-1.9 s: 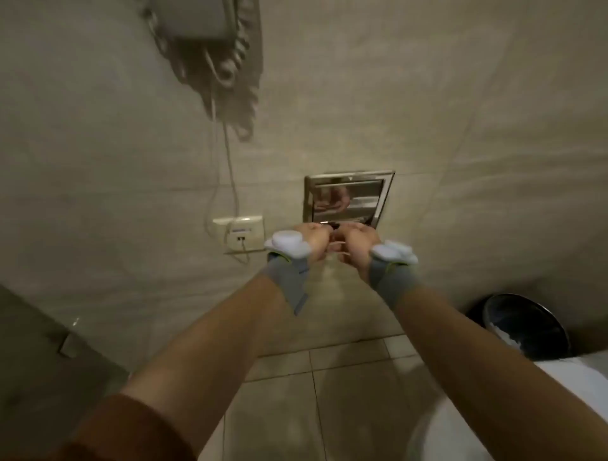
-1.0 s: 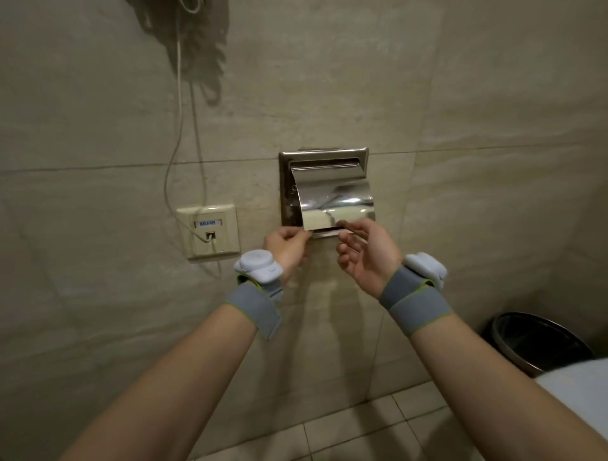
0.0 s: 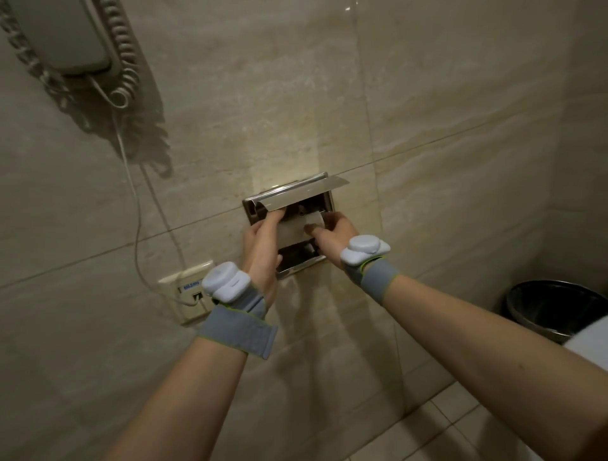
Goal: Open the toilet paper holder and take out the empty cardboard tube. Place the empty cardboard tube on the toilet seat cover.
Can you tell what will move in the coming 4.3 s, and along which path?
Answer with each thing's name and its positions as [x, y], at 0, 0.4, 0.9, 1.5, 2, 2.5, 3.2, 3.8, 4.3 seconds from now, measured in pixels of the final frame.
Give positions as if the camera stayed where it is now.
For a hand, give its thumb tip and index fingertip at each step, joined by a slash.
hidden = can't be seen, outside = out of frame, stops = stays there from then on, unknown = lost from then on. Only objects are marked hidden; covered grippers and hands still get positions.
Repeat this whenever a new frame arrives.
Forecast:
chrome toilet paper holder cover: [302, 193] [300, 192] [298, 191] [299, 193] [306, 205] [301, 213] stops
empty cardboard tube: [299, 228] [295, 229] [294, 227] [291, 234] [305, 243] [353, 287] [570, 371] [606, 429] outside
left hand: [281, 208]/[270, 216] [281, 208]/[272, 214] [279, 207]/[275, 214] [279, 214]/[292, 215] [283, 228]/[295, 228] [329, 278]/[338, 268] outside/[599, 391] outside/[575, 391] outside/[597, 384]
right hand: [301, 225]/[313, 217] [306, 223]/[305, 220] [296, 217]/[297, 219] [298, 234]/[297, 235] [330, 234]/[327, 229] [355, 255]/[364, 268] [557, 344]/[561, 349] [594, 380]/outside outside

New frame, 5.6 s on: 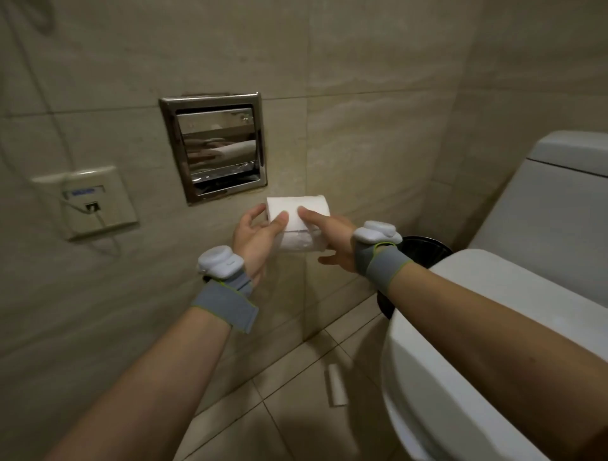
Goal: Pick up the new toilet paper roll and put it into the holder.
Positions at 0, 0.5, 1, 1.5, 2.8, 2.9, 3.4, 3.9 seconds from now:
chrome toilet paper holder cover: [219, 143] [219, 143] [219, 143] [225, 143] [228, 119] [228, 117] [230, 114] [227, 111]
white toilet paper roll: [297, 223] [259, 201] [265, 182] [271, 185] [229, 156] [228, 152] [230, 153] [222, 151]
left hand: [287, 213]/[268, 204] [237, 180]/[233, 188] [224, 188]/[225, 178] [225, 201]/[235, 191] [226, 120]/[211, 134] [227, 114]/[215, 131] [223, 109]/[205, 132] [217, 101]/[197, 133]
right hand: [298, 210]/[307, 222] [261, 185]/[262, 202] [277, 163]/[268, 184] [283, 170]/[273, 193] [228, 139]/[239, 163] [225, 137]/[240, 160] [221, 136]/[222, 156] [218, 131]/[239, 152]

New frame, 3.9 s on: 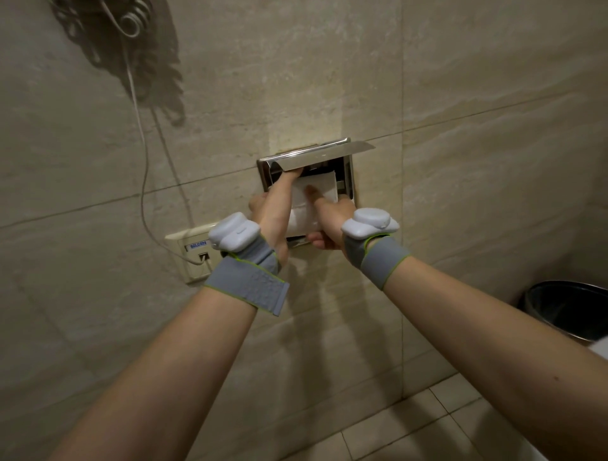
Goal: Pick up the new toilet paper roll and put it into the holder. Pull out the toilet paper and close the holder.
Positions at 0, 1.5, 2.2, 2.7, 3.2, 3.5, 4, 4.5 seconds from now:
chrome toilet paper holder cover: [319, 155] [320, 155] [325, 164] [326, 167] [323, 192] [323, 192] [315, 192] [315, 192]
white toilet paper roll: [310, 202] [320, 196] [317, 200] [320, 207] [331, 239] [331, 239] [331, 256] [327, 257]
left hand: [303, 160]/[289, 184] [305, 165]/[310, 182] [303, 174]/[300, 189] [304, 186]/[309, 198] [317, 227]/[316, 235] [331, 246]/[328, 251] [308, 245]/[308, 255] [290, 250]/[288, 228]
right hand: [306, 183]/[327, 198] [312, 189]/[338, 195] [320, 172]/[340, 184] [320, 188]/[340, 207] [338, 227]/[335, 228] [348, 215]/[347, 219] [344, 236]/[351, 234] [342, 231]/[345, 219]

